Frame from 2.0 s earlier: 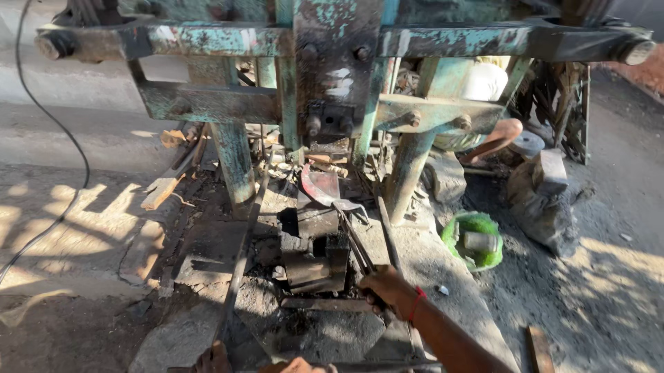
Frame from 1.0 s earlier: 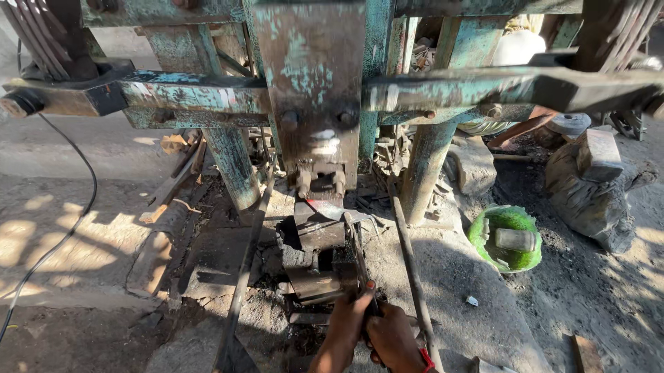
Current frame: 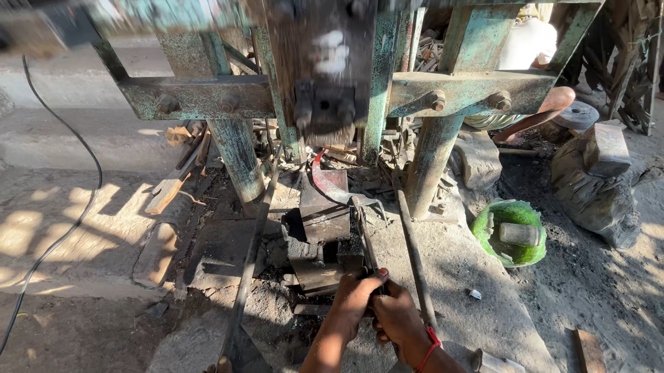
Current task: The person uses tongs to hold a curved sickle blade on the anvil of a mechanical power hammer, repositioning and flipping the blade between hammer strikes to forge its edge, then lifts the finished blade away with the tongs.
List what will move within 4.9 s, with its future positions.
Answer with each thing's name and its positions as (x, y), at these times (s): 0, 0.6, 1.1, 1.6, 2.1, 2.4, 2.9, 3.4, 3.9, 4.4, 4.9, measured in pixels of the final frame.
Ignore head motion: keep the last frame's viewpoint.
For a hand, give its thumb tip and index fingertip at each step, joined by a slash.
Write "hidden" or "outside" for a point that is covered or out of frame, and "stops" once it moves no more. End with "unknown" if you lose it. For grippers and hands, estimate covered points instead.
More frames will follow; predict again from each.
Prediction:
long metal tongs: (368, 247) (370, 243) (381, 247) (392, 252) (405, 258) (403, 260) (389, 256) (381, 250) (377, 245) (388, 252) (392, 255)
curved sickle blade: (328, 189) (353, 197) (339, 188) (340, 191) (348, 205) (338, 203) (330, 200) (326, 196) (323, 193) (326, 199) (326, 205)
left hand: (382, 273)/(386, 284) (383, 268)/(385, 279) (394, 275)/(397, 283) (414, 277)/(417, 286) (438, 290)/(435, 300) (435, 291)/(432, 301) (422, 282)/(422, 294) (407, 276)/(410, 278) (401, 268)/(404, 276) (417, 276)/(421, 280) (427, 275)/(429, 290)
right hand: (377, 297)/(366, 292) (375, 289)/(368, 290) (388, 295)/(381, 297) (407, 300)/(400, 300) (434, 317)/(429, 308) (434, 320)/(428, 318) (419, 306)/(412, 311) (408, 303)/(404, 303) (399, 290)/(397, 299) (418, 300)/(415, 304) (429, 306)/(425, 312)

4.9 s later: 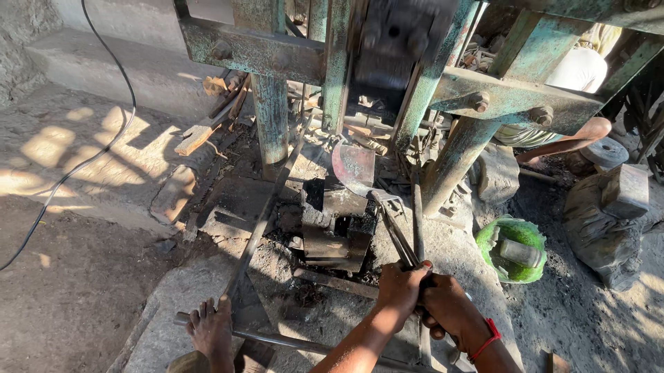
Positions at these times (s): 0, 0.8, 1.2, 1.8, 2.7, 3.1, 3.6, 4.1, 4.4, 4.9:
long metal tongs: (399, 240) (407, 246) (407, 245) (422, 249) (395, 233) (384, 224) (405, 236) (416, 249) (415, 258) (399, 240)
curved sickle blade: (347, 180) (350, 184) (349, 183) (371, 183) (376, 174) (371, 173) (372, 174) (370, 181) (366, 186) (353, 175)
left hand: (429, 265)/(428, 280) (441, 271)/(439, 288) (443, 271)/(440, 288) (450, 281)/(449, 294) (405, 256)/(400, 271) (394, 243)/(388, 258) (422, 263)/(419, 277) (441, 278)/(437, 291) (444, 290)/(438, 304) (422, 268)/(418, 283)
right hand: (423, 294)/(418, 299) (433, 305)/(432, 309) (439, 306)/(434, 309) (439, 308)/(437, 311) (386, 279)/(381, 282) (373, 267)/(370, 269) (405, 289)/(402, 294) (426, 307)/(424, 310) (426, 320)/(428, 323) (411, 295)/(407, 296)

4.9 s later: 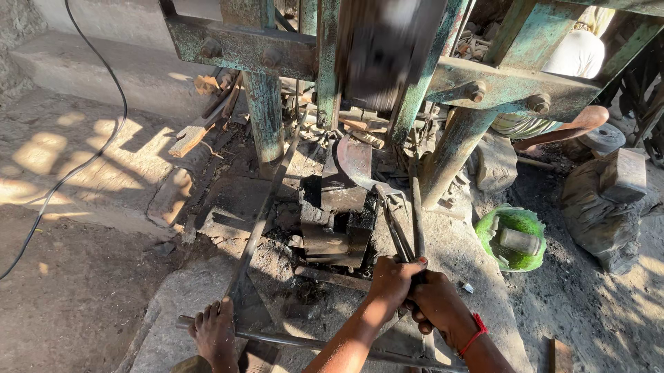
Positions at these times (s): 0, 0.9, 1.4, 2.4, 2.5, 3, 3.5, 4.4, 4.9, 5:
long metal tongs: (398, 234) (382, 221) (394, 229) (407, 237) (407, 238) (410, 241) (426, 253) (399, 235) (383, 225) (381, 225)
curved sickle blade: (351, 171) (345, 163) (343, 171) (343, 178) (343, 180) (346, 181) (369, 184) (373, 171) (372, 170) (369, 165)
left hand: (423, 261)/(420, 277) (399, 241)/(397, 259) (421, 255)/(419, 271) (443, 257)/(443, 274) (443, 259)/(443, 278) (445, 267)/(443, 285) (464, 287)/(456, 309) (412, 264)/(407, 278) (390, 248)/(384, 262) (388, 246)/(383, 260)
right hand: (413, 289)/(409, 290) (388, 266)/(386, 276) (414, 283)/(409, 289) (435, 288)/(435, 297) (437, 293)/(437, 299) (440, 300)/(438, 305) (448, 322)/(449, 328) (392, 286)/(389, 291) (368, 268)/(364, 275) (368, 267)/(363, 274)

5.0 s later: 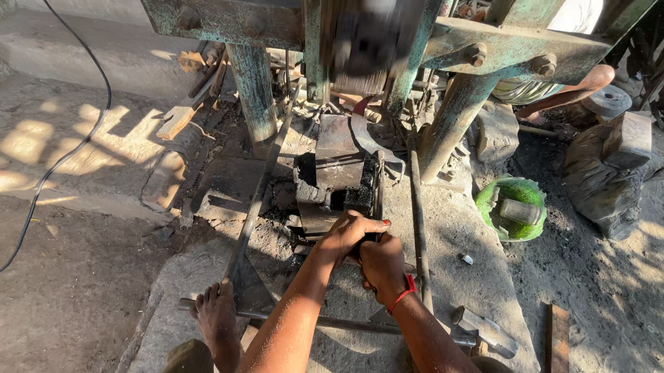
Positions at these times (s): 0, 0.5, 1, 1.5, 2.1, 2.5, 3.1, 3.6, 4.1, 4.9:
long metal tongs: (379, 201) (378, 192) (412, 212) (414, 225) (400, 211) (397, 205) (382, 197) (388, 202) (401, 211) (403, 216)
curved sickle blade: (364, 140) (355, 131) (365, 151) (358, 158) (356, 155) (349, 144) (341, 138) (345, 149) (343, 152) (340, 159)
left hand: (386, 222)/(382, 236) (388, 212)/(385, 226) (437, 239)/(435, 255) (445, 255)/(439, 275) (431, 239)/(427, 255) (421, 232)/(418, 247) (402, 219)/(399, 236) (418, 226)/(413, 243) (434, 235)/(434, 245) (442, 239)/(441, 258)
right hand: (366, 243)/(362, 250) (370, 235)/(367, 240) (427, 268)/(421, 270) (429, 288)/(431, 292) (420, 269)/(414, 268) (413, 262)/(405, 263) (390, 247)/(389, 253) (408, 256)/(406, 260) (429, 267)/(426, 268) (435, 275)/(438, 281)

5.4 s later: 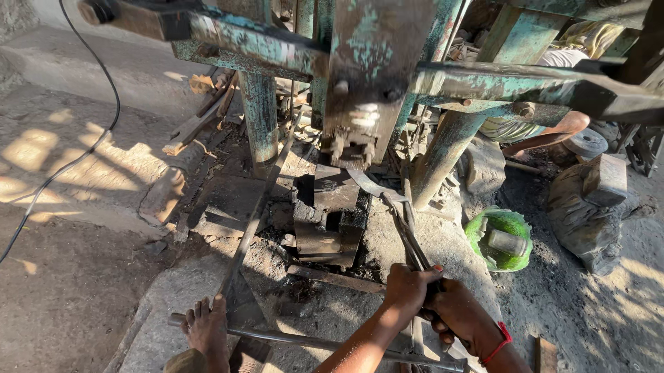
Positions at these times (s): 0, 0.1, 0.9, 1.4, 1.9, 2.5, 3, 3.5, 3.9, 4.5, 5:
long metal tongs: (409, 240) (406, 238) (379, 216) (389, 229) (397, 242) (408, 254) (409, 240) (402, 232) (396, 227) (386, 222) (393, 229)
curved sickle blade: (362, 181) (358, 173) (353, 159) (358, 166) (356, 179) (350, 183) (356, 177) (354, 172) (352, 171) (342, 165) (340, 171)
left hand: (439, 268)/(436, 285) (434, 267)/(431, 280) (391, 238)/(386, 257) (401, 253)/(397, 270) (421, 268)/(418, 280) (441, 285)/(438, 301) (444, 268)/(436, 287) (433, 260)/(431, 271) (426, 253)/(421, 266) (410, 245)/(407, 262) (423, 253)/(422, 267)
right hand: (422, 298)/(425, 302) (421, 296)/(421, 298) (372, 262)/(370, 273) (388, 280)/(386, 288) (406, 301)/(401, 307) (429, 320)/(428, 327) (426, 300)/(430, 303) (419, 292)/(420, 295) (412, 282)/(411, 282) (401, 272)/(399, 281) (412, 284)/(414, 290)

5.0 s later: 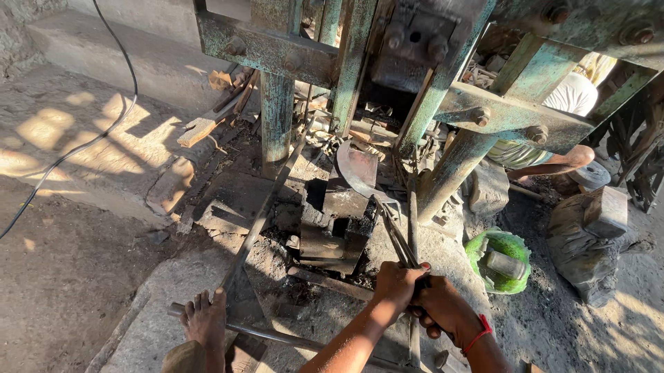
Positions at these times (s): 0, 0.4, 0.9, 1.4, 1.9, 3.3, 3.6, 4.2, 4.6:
long metal tongs: (397, 239) (403, 244) (406, 246) (412, 255) (389, 230) (382, 228) (408, 256) (426, 247) (431, 225)
curved sickle blade: (351, 177) (353, 180) (357, 188) (353, 190) (352, 172) (359, 178) (363, 192) (378, 198) (379, 192)
left hand: (426, 266)/(423, 280) (434, 271)/(428, 287) (443, 274)/(438, 293) (450, 283)/(446, 306) (411, 258)/(411, 271) (360, 240)/(359, 248) (416, 250)/(417, 263) (445, 230)/(446, 248) (451, 203)/(455, 222)
right hand: (412, 296)/(414, 302) (424, 300)/(425, 304) (431, 308)/(434, 311) (439, 319)/(444, 321) (401, 282)/(400, 287) (375, 264)/(375, 272) (411, 317)/(415, 323) (449, 332)/(467, 321) (455, 301)/(477, 293)

